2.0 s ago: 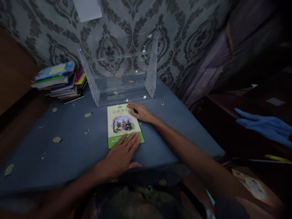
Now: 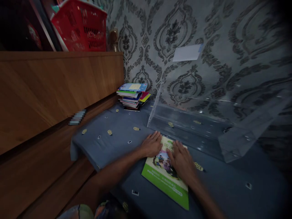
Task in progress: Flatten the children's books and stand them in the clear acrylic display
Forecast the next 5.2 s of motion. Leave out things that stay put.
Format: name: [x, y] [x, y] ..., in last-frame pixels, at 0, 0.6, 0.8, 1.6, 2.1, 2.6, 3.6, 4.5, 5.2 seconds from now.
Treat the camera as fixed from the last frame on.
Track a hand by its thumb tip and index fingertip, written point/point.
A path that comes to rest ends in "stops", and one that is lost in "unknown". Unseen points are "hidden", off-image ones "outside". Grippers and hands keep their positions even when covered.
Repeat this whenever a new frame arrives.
cream and green children's book: [167, 167] [166, 164] [165, 162] [172, 160] [168, 163] [164, 161] stops
left hand: [162, 145]/[161, 136] [159, 144]/[161, 135] [161, 143]/[162, 135] [163, 119]/[168, 127] [162, 144]/[163, 162] [157, 144]/[159, 139] [154, 140]/[157, 132] [163, 147]/[164, 137] [184, 160]/[186, 147]
right hand: [168, 150]/[170, 141] [167, 162]/[174, 153] [168, 162]/[174, 152] [206, 143]/[193, 145] [181, 160]/[166, 165] [169, 159]/[163, 159] [164, 145]/[166, 138] [182, 145]/[177, 139] [195, 142]/[185, 138]

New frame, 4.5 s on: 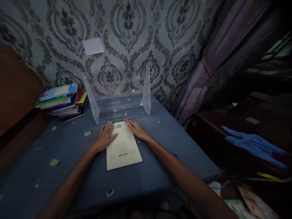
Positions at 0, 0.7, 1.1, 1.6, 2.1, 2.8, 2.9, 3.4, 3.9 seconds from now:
left hand: [116, 134]/[115, 125] [131, 132]/[129, 122] [131, 131]/[130, 122] [131, 135]/[133, 127] [133, 147]/[138, 137] [137, 175]/[147, 161] [138, 177]/[147, 163] [131, 156]/[136, 144] [107, 133]/[111, 126]
right hand: [126, 123]/[122, 121] [131, 115]/[126, 116] [134, 113]/[128, 115] [131, 114]/[126, 119] [131, 115]/[125, 121] [130, 115]/[125, 122] [130, 115]/[125, 122] [130, 116]/[125, 122] [129, 118]/[125, 123]

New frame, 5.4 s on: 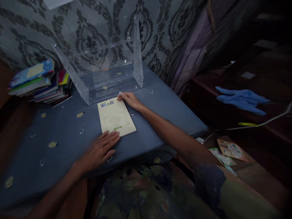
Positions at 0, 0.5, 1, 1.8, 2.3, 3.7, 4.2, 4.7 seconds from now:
cream and green children's book: [115, 117] [115, 119] [117, 119] [117, 118] [115, 119] [115, 120] [119, 130] [107, 128]
left hand: [114, 150]/[121, 137] [136, 143]/[141, 130] [105, 109]/[106, 103] [101, 110]/[103, 104] [103, 109]/[103, 103] [122, 136]/[123, 124] [121, 142]/[127, 137] unknown
right hand: [119, 92]/[116, 98] [119, 92]/[116, 98] [115, 104]/[115, 107] [116, 111]/[118, 102] [121, 130]/[121, 116] [124, 133]/[122, 119] [134, 142]/[124, 137] [127, 128]/[123, 125]

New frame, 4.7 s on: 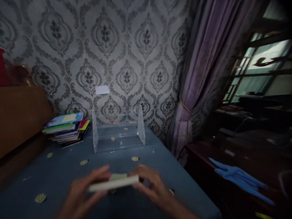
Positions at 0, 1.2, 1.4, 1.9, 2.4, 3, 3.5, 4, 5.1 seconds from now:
cream and green children's book: [114, 182] [133, 87] [135, 89] [134, 95] [131, 100] stops
blue book with cream text panel: [65, 119] [65, 119] [65, 119] [65, 119] [65, 119] [65, 119] [65, 119] [67, 119] [73, 132]
right hand: [132, 186]/[127, 182] [142, 84]/[140, 84] [143, 85]/[141, 87] [141, 89]/[140, 93] [139, 92]/[140, 98] unknown

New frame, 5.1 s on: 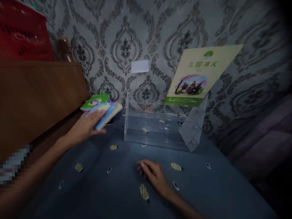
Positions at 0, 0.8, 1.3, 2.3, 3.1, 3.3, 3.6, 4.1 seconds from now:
blue book with cream text panel: [104, 114] [106, 177] [154, 192] [159, 197] [161, 197] [159, 192] [155, 187] [155, 191]
left hand: [104, 128]/[106, 113] [102, 173]/[104, 159] [153, 187]/[152, 170] [142, 163]/[143, 146] [147, 167]/[146, 154] [147, 166]/[146, 154] [147, 164]/[147, 152] [167, 169]/[168, 159]
right hand: [141, 161]/[136, 166] [127, 200]/[121, 191] [177, 196]/[168, 184] [145, 171]/[140, 160] [175, 174]/[168, 161] [176, 171]/[170, 159] [182, 162]/[174, 153] [187, 157]/[177, 149]

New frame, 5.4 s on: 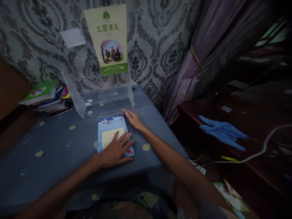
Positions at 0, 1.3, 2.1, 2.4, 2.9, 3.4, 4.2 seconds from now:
left hand: [133, 160]/[135, 142] [123, 130]/[128, 127] [127, 162]/[137, 155] [112, 128]/[118, 123] [98, 110]/[107, 112] [102, 115]/[110, 115] [111, 125]/[115, 119]
right hand: [125, 112]/[121, 111] [124, 112]/[121, 111] [124, 112]/[121, 116] [123, 120]/[120, 118] [100, 129]/[97, 127] [97, 163]/[89, 159] [126, 169]/[122, 152]

